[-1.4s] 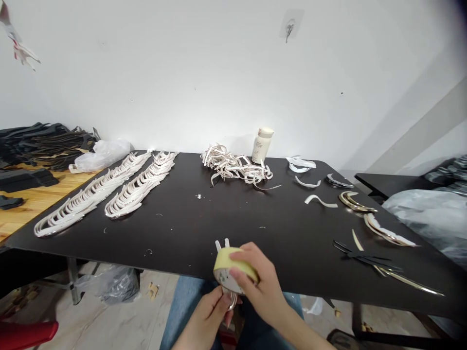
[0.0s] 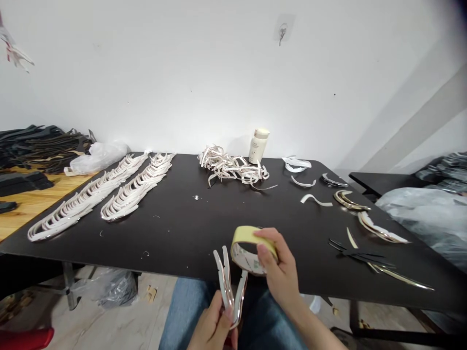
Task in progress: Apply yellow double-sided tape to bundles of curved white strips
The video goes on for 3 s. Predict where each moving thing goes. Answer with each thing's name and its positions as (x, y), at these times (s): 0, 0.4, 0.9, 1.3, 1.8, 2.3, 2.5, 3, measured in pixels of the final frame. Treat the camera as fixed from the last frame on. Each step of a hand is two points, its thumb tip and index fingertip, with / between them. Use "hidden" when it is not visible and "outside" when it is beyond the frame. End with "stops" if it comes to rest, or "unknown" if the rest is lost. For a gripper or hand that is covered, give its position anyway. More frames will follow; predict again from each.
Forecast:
yellow double-sided tape roll: (253, 250) (252, 256) (248, 261) (236, 267) (239, 267) (243, 255) (250, 245) (234, 256)
left hand: (233, 303)/(241, 312) (232, 306)/(229, 318) (236, 316)/(233, 323) (232, 306)/(227, 308) (233, 305)/(230, 314) (237, 305)/(242, 321) (237, 306)/(242, 320) (239, 311)/(244, 324)
right hand: (256, 246)/(251, 241) (259, 251)/(253, 245) (249, 251)/(246, 248) (237, 268)/(232, 259) (241, 270)/(235, 261) (242, 253)/(238, 248) (246, 242)/(243, 238) (231, 256)/(228, 251)

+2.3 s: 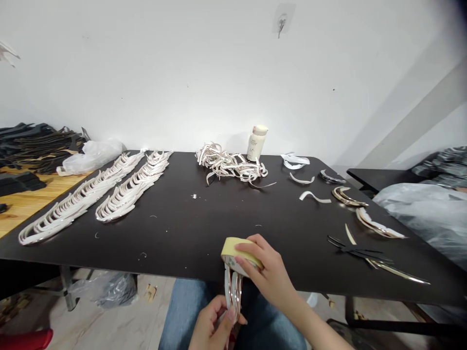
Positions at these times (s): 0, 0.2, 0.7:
yellow double-sided tape roll: (242, 256) (249, 245) (233, 257)
right hand: (241, 253)/(237, 248) (245, 243)/(242, 238) (230, 257)/(227, 252)

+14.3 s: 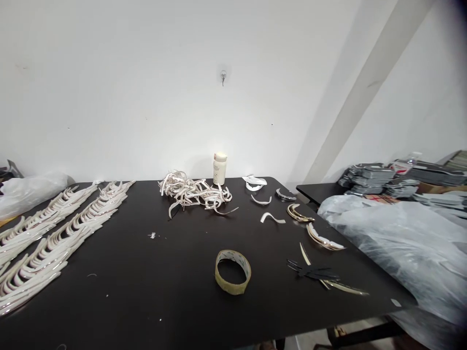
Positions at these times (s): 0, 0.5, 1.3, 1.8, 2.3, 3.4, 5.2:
V-shaped white strip with metallic edge: hidden hidden (155, 233) (179, 224) (172, 211) (191, 238) (187, 252)
curved white and gold strip: hidden hidden hidden (179, 213) (211, 221) (308, 234) (303, 231)

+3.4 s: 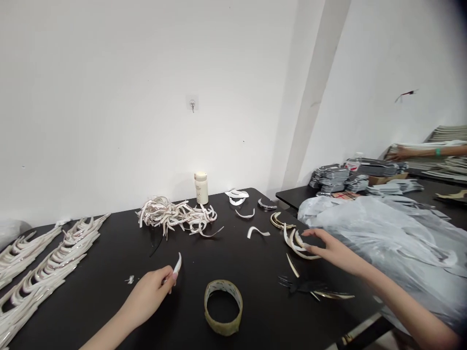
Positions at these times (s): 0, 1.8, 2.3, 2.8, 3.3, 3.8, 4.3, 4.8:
tangled pile of white strips: (177, 215) (179, 219) (176, 233) stops
V-shaped white strip with metallic edge: (176, 273) (173, 293) stops
small bundle of curved white strips: hidden hidden hidden (164, 204) (165, 206) (173, 219) (162, 274) (160, 270)
left hand: (175, 271)/(171, 289) (157, 214)/(155, 210) (160, 236)/(154, 232) (156, 211)/(154, 207) (161, 208)/(160, 208) (159, 228)/(165, 210) (150, 300)/(146, 275) outside/(159, 319)
right hand: (304, 246)/(300, 237) (174, 221)/(176, 213) (194, 229)/(184, 220) (172, 202)/(173, 200) (171, 206)/(173, 204) (187, 218)/(183, 217) (167, 268)/(170, 260) (164, 264)/(171, 263)

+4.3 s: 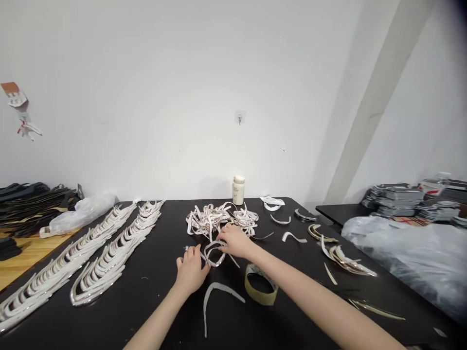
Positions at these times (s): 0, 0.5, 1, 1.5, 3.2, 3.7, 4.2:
small bundle of curved white strips: (212, 247) (209, 245) (205, 247) (213, 308) (229, 335) (222, 334) (214, 332)
left hand: (206, 261)/(200, 245) (209, 295)/(211, 276) (203, 283)/(205, 290) (203, 289)/(203, 294) (222, 342)/(203, 314) unknown
right hand: (217, 243)/(218, 239) (212, 241)/(217, 243) (211, 243)/(213, 243) (225, 291)/(212, 282) (245, 314)/(240, 328) unknown

